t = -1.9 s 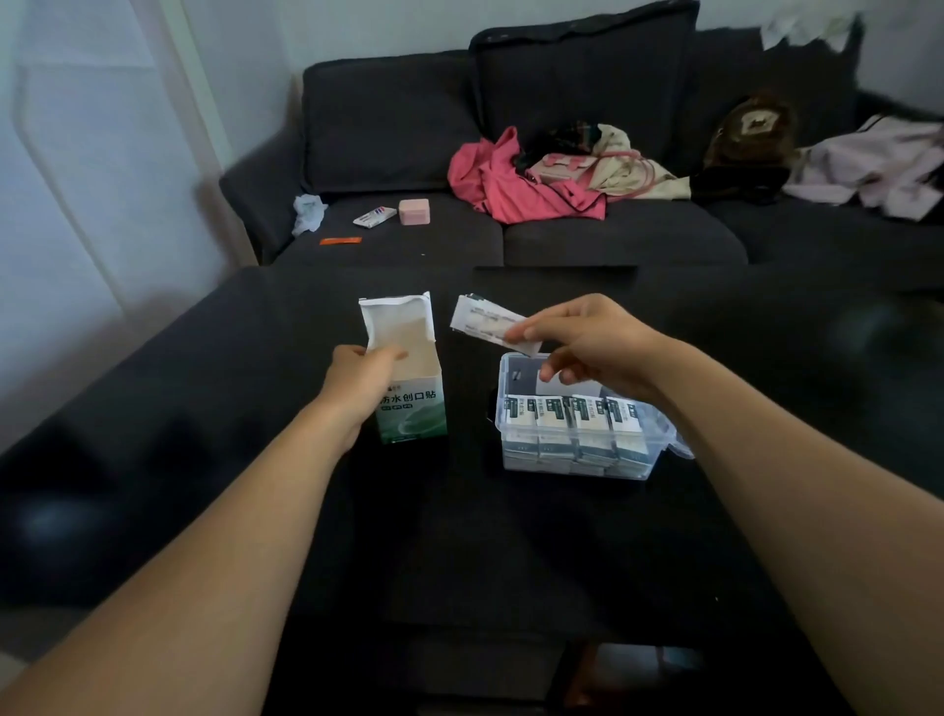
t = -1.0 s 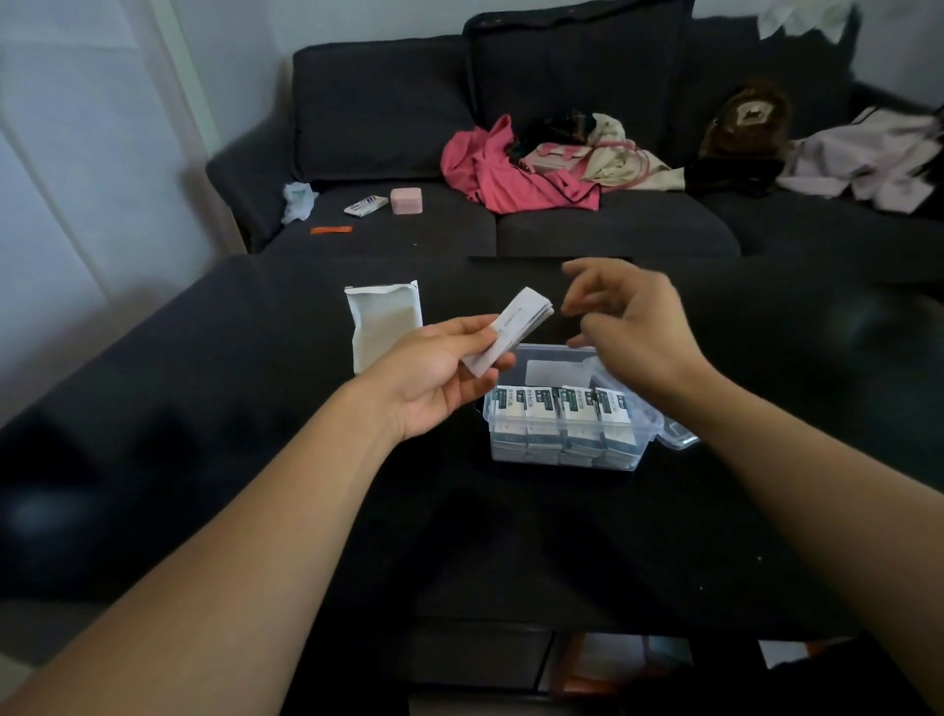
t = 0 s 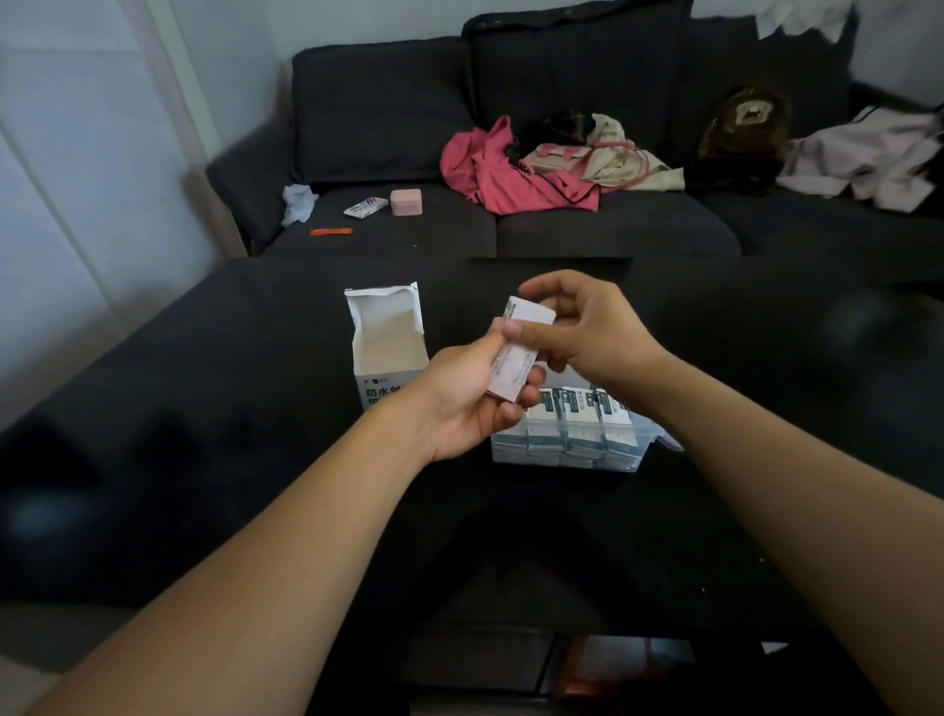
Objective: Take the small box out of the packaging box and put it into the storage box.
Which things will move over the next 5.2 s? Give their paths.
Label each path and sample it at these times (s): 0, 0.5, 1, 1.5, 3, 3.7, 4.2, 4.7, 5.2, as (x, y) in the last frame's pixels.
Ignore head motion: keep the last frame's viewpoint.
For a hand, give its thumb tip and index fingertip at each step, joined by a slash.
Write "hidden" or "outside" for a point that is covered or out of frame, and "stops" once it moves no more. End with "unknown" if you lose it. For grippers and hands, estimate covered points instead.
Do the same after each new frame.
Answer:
small white stack of bandage packets: (519, 348) (509, 346) (508, 340) (500, 349) (503, 345) (551, 355) (519, 388) (510, 395) (511, 403)
left hand: (509, 317)/(548, 352) (509, 335)/(525, 336) (516, 351)/(524, 336) (507, 358)/(531, 351) (522, 345)/(519, 342) (525, 356)/(506, 351) (494, 387)/(487, 379) stops
right hand: (507, 328)/(520, 301) (534, 323)/(539, 326) (543, 326)/(549, 322) (573, 312)/(561, 293) (490, 303)/(490, 318) (557, 351)/(548, 345) (521, 388)/(515, 378) (504, 402)/(505, 376) (504, 403)/(501, 368)

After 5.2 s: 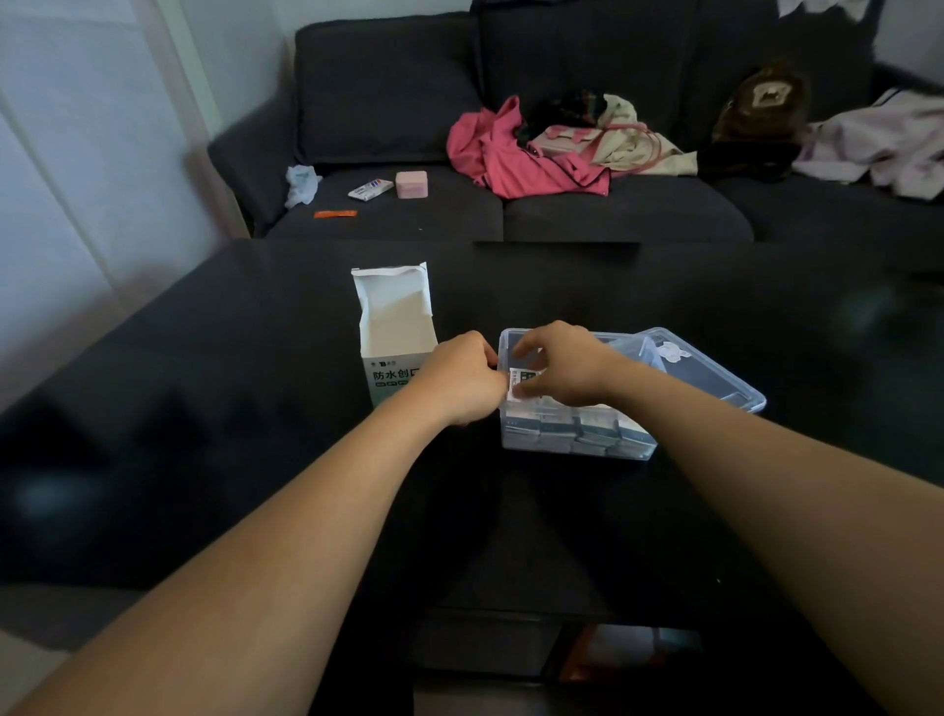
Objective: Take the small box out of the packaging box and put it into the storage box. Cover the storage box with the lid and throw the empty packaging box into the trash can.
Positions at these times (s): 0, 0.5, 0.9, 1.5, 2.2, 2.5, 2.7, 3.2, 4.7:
green and white cardboard packaging box: (397, 343) (397, 343) (397, 343) (397, 343) (397, 343) (397, 343) (388, 354) (435, 300) (365, 340)
clear plastic lid with sticker: (696, 375) (696, 375) (714, 381) (707, 384) (747, 298) (620, 284) (562, 300) (570, 261) (577, 351)
left hand: (506, 368)/(502, 363) (521, 366)/(503, 369) (510, 364)/(494, 379) (474, 329)/(462, 323) (495, 358)/(501, 359) (439, 342)/(421, 314) (405, 380)/(398, 340) (392, 369)/(405, 357) (361, 362)/(366, 363)
right hand: (514, 389)/(511, 353) (636, 303)/(644, 295) (661, 355)/(685, 355) (642, 362)/(682, 358) (687, 334)/(764, 310) (608, 356)/(617, 280) (572, 371)/(573, 289) (578, 342)/(586, 259) (608, 407)/(572, 328)

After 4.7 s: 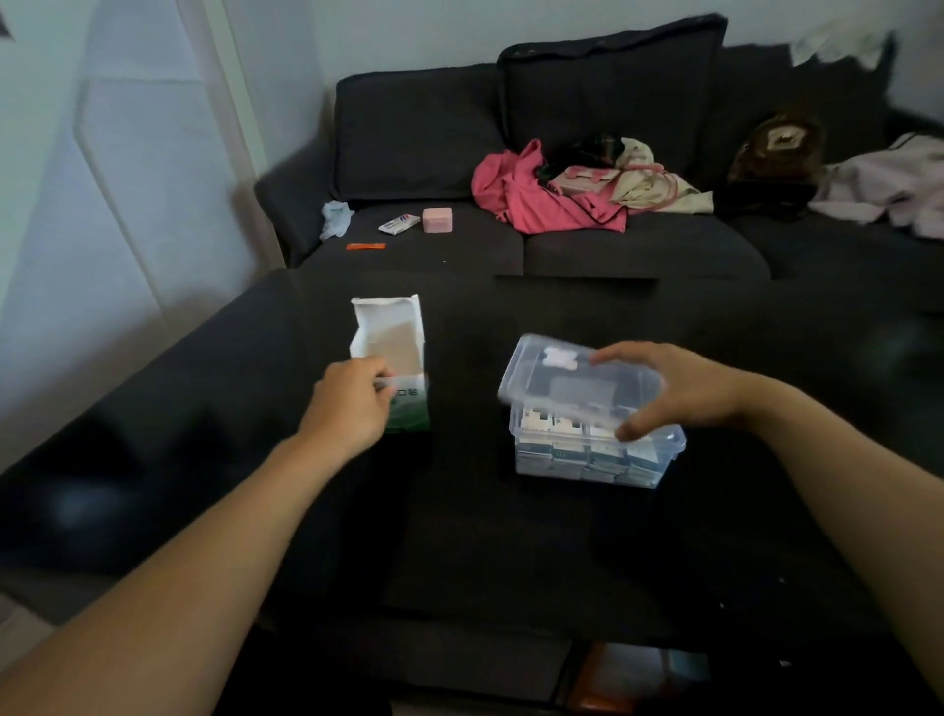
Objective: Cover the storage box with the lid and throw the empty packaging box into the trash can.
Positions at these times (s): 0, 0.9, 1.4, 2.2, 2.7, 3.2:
green and white cardboard packaging box: (394, 366) (387, 369) (387, 369) (387, 369) (381, 363) outside
clear plastic lid with sticker: (584, 382) (591, 397) (587, 401) (583, 400) (582, 403) hidden
left hand: (390, 386)/(394, 387) (516, 391)/(519, 413) (518, 396)/(517, 406) (511, 383)/(503, 401) (374, 381)/(370, 398) outside
right hand: (616, 435)/(584, 360) (602, 383)/(589, 356) (640, 381)/(628, 389) (643, 395)/(641, 389) (379, 425)/(367, 369) outside

